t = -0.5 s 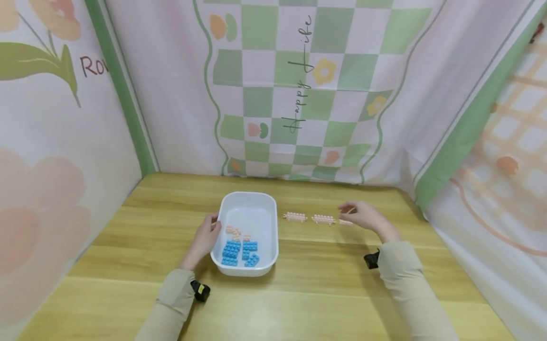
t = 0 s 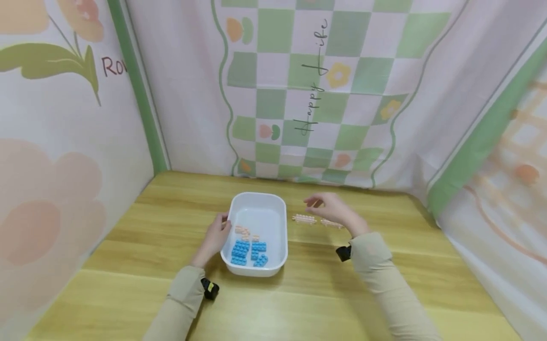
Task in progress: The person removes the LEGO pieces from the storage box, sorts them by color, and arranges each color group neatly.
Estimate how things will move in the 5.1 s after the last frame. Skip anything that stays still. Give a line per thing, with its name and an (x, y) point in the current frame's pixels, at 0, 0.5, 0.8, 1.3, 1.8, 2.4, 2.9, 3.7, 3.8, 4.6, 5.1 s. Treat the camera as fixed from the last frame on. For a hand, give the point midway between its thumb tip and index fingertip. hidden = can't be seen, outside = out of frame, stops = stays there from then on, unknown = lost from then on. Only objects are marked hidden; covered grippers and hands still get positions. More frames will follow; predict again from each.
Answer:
small pink LEGO brick: (256, 238) (256, 238) (256, 238) (254, 236) (255, 235) (254, 231) (262, 218) (312, 203) (319, 204) (356, 215) (366, 222)
right hand: (316, 206) (279, 217) (270, 226) (264, 234) (265, 237) (262, 232) (271, 218) (323, 204) (329, 204) (369, 216) (377, 222)

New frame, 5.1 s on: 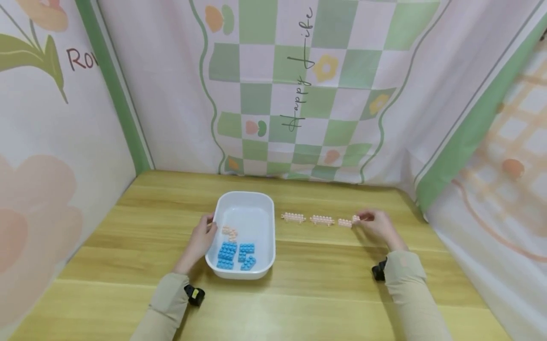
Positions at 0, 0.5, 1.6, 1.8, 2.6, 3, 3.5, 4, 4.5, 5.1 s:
right hand: (367, 219) (371, 222) (369, 225) (369, 225) (369, 225) (369, 219) (347, 207) (313, 202) (276, 205) (256, 219)

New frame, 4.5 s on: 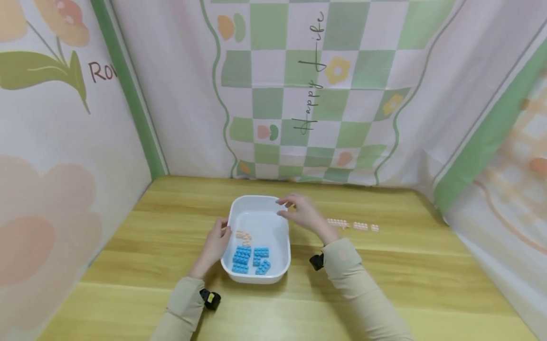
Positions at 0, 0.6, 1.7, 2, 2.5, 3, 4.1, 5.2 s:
small pink LEGO brick: (246, 237) (246, 237) (247, 235) (248, 236) (248, 230) (251, 224) (306, 208) (351, 214)
right hand: (289, 208) (269, 222) (257, 235) (259, 238) (258, 231) (261, 224) (319, 209) (366, 215)

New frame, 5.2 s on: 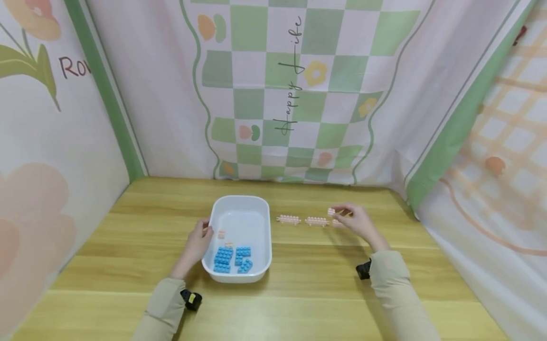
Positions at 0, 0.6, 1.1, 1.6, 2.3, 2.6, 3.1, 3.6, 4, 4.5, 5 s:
small pink LEGO brick: (331, 211) (349, 216) (358, 219) (363, 222) stops
right hand: (344, 212) (363, 216) (371, 219) (375, 223) (375, 224) (375, 225) (375, 228) (374, 228) (374, 226) (369, 212) (332, 202)

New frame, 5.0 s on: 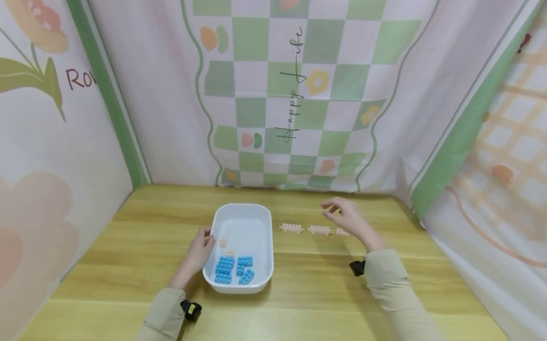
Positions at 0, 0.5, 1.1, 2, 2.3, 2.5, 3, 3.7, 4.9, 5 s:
small pink LEGO brick: (230, 253) (230, 253) (230, 253) (230, 253) (229, 251) (229, 251) (230, 252) (252, 218) (371, 226) (373, 227)
right hand: (333, 210) (284, 214) (249, 230) (240, 249) (240, 251) (241, 251) (241, 253) (263, 219) (384, 225) (386, 226)

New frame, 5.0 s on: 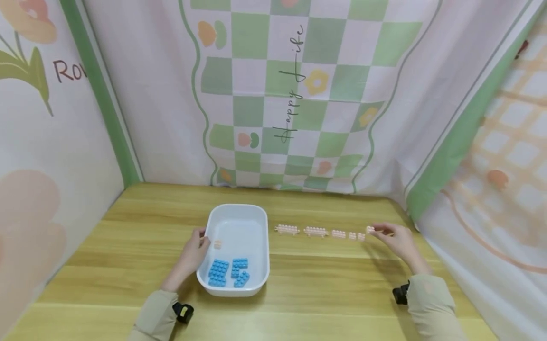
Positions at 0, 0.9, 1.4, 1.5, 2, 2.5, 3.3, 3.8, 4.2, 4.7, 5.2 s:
right hand: (383, 228) (387, 235) (387, 235) (386, 236) (383, 239) (382, 238) (382, 238) (387, 234) (380, 228) (353, 214) (320, 214)

